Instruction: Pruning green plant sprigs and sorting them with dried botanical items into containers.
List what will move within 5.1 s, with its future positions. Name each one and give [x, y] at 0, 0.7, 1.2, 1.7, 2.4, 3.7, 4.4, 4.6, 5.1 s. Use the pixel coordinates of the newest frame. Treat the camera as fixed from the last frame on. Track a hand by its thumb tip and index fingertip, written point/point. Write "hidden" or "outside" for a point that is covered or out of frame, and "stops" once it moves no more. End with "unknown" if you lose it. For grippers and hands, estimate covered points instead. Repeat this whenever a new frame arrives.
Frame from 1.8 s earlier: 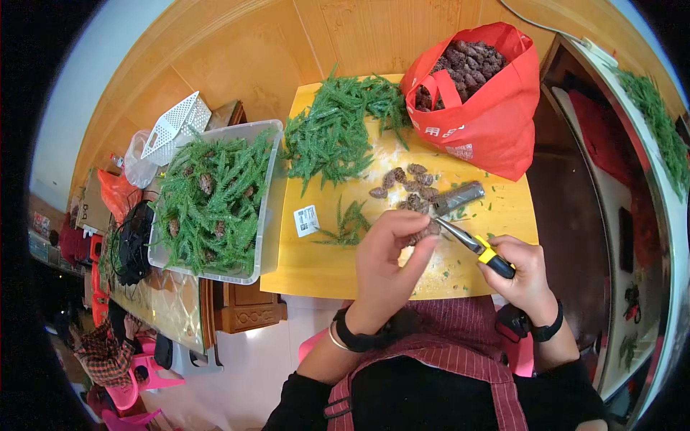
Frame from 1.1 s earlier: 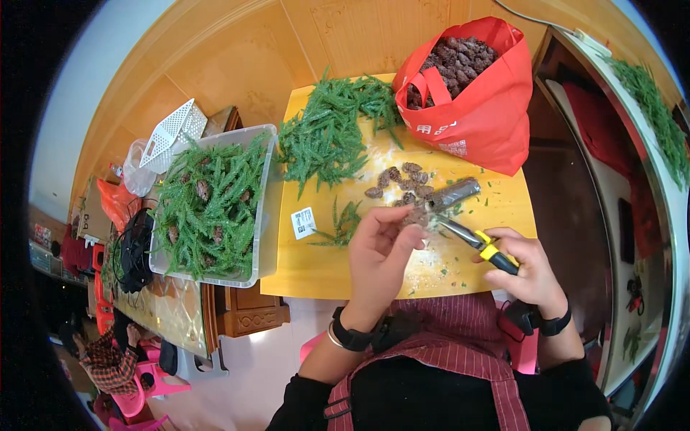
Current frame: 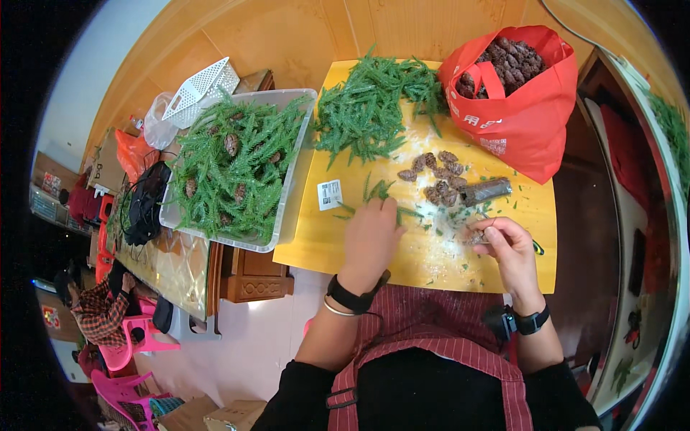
small brown pine cone: [480, 237] [499, 235] [495, 242] [498, 238] [492, 247] [491, 247] stops
green fir sprig: [376, 197] [437, 206] [474, 212] [478, 224] [479, 230] [486, 222] [489, 222] [490, 223] [487, 227]
left hand: [396, 228]/[392, 207] [419, 213]/[421, 188] [447, 232]/[453, 210] [471, 252]/[468, 206] [465, 240]/[464, 224] [469, 231]/[466, 224] [471, 236]/[464, 229] stops
right hand: [490, 228]/[479, 227] [508, 230]/[513, 194] [483, 257]/[491, 237] [486, 249]/[493, 233] [491, 252]/[488, 242] [487, 258]/[493, 238] stops

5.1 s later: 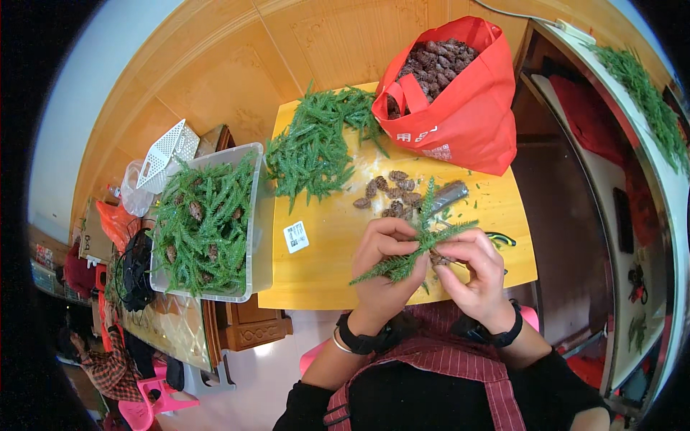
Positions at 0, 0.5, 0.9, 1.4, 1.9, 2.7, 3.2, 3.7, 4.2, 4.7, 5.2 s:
small brown pine cone: [440, 258] [437, 255] [433, 251] [435, 251] [429, 250] [428, 250] [425, 252] [430, 271] [432, 280] hidden hidden
green fir sprig: [419, 245] [417, 243] [416, 237] [417, 240] [413, 239] [409, 240] [408, 250] [413, 273] [411, 281] [412, 280] [420, 268]
left hand: [421, 254]/[409, 249] [418, 252]/[413, 217] [416, 246]/[411, 215] [422, 248]/[422, 227] [412, 244]/[410, 230] [406, 246]/[396, 235] [416, 256]/[402, 245] [426, 281]/[413, 266] [431, 292]/[423, 273] [437, 283]/[427, 267] [439, 276]/[430, 257]
right hand: [441, 267]/[441, 249] [437, 266]/[438, 246] [431, 263]/[444, 244] [429, 264]/[446, 243] [431, 263]/[438, 239] [429, 260]/[432, 241] [428, 265]/[433, 246] [440, 278]/[441, 224] [440, 279]/[437, 257] [440, 267]/[446, 255] [442, 256]/[451, 248]

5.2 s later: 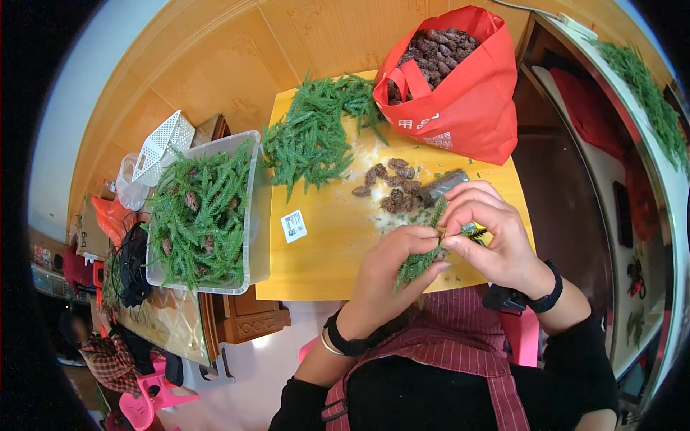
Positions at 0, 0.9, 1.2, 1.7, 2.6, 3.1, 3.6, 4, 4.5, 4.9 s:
yellow and black needle-nose pliers: [472, 232] [472, 232] [472, 232] [472, 232] [478, 225] [504, 242] [503, 247] [501, 250] [483, 236] [496, 241]
small brown pine cone: hidden [439, 266] [441, 283] [441, 292] [429, 262] [431, 287] [428, 276] [430, 276] [427, 269] [425, 263]
green fir sprig: [424, 256] [424, 260] [426, 272] [428, 282] [416, 253] [422, 275] [417, 267] [417, 268] [421, 218] [411, 257]
left hand: [443, 265]/[434, 246] [439, 285]/[429, 252] [437, 294]/[434, 262] [438, 303]/[438, 274] [430, 272]/[421, 241] [424, 304]/[424, 258] [424, 290]/[423, 253] [427, 287]/[423, 253] [420, 234]/[419, 216] [426, 275]/[416, 236]
right hand: [447, 245]/[456, 236] [460, 251]/[451, 244] [466, 272]/[457, 259] [457, 282]/[461, 267] [497, 250]/[495, 226] [516, 271]/[520, 255] [512, 276]/[521, 257] [509, 280]/[521, 259] [506, 275]/[516, 269] [509, 278]/[520, 260]

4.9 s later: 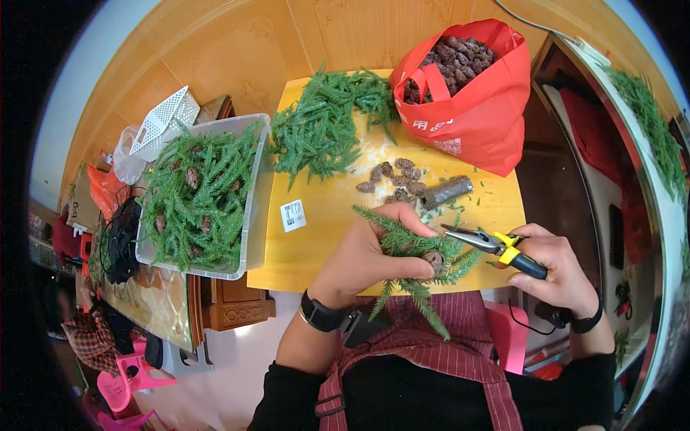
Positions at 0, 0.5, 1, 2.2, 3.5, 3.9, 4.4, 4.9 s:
small brown pine cone: [432, 262] [430, 268] hidden hidden [433, 239] [433, 269] [437, 255] [430, 241]
green fir sprig: [419, 254] [420, 260] [429, 220] [425, 217] [418, 231] [424, 260] [422, 244] [421, 234]
left hand: [433, 274]/[425, 234] [429, 281]/[423, 241] [432, 236]/[432, 217] [429, 242]/[428, 223] [428, 244]/[426, 219] [430, 279]/[430, 237] [433, 266]/[427, 228] [432, 251]/[429, 225]
right hand: [509, 284]/[520, 267] [506, 281]/[524, 265] [512, 274]/[526, 266] [507, 281]/[523, 269] [507, 275]/[511, 264] [507, 285]/[508, 270] [505, 280]/[507, 262] [503, 276]/[521, 266]

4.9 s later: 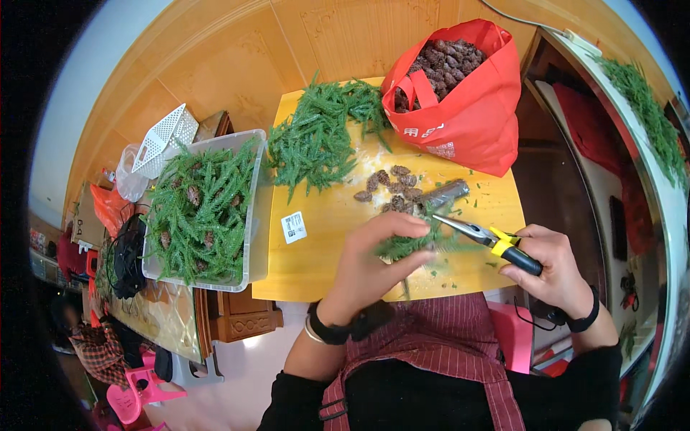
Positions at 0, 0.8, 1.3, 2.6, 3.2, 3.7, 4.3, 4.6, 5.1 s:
yellow and black needle-nose pliers: [495, 240] [492, 249] [490, 244] [481, 241] [480, 239] [504, 226] [493, 242] [492, 241] [492, 247]
small brown pine cone: [425, 249] [430, 271] [426, 272] [441, 268] [433, 257] [426, 248] [426, 245] [432, 252] [430, 260]
green fir sprig: [415, 242] [417, 262] [419, 261] [430, 260] [422, 250] [416, 241] [411, 238] [414, 244] [412, 247]
left hand: [427, 259]/[422, 233] [429, 280]/[421, 244] [426, 285]/[416, 244] [439, 282]/[434, 249] unknown
right hand: [501, 280]/[519, 268] [500, 286]/[512, 269] [501, 286]/[500, 262] [500, 277]/[484, 268] [498, 271]/[489, 269] [510, 261]/[512, 253] [504, 280]/[511, 272] [499, 281]/[518, 271] [500, 287]/[519, 270]

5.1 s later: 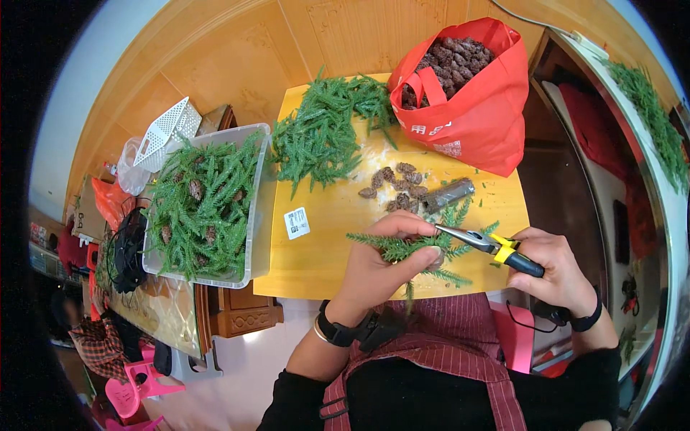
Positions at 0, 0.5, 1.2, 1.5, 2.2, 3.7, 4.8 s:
yellow and black needle-nose pliers: [497, 247] [498, 253] [512, 281] [517, 291] [503, 239] [496, 240] [493, 243]
green fir sprig: [418, 246] [412, 245] [418, 268] [423, 275] [400, 242] stops
left hand: [433, 256]/[431, 232] [429, 256]/[428, 236] [441, 281]/[445, 258] [449, 290]/[450, 269] [421, 253]/[420, 232] stops
right hand: [505, 287]/[524, 271] [511, 290]/[529, 273] [540, 302]/[536, 300] [552, 296]/[557, 299] [508, 280]/[517, 249] [499, 279]/[517, 250] [497, 281]/[518, 257]

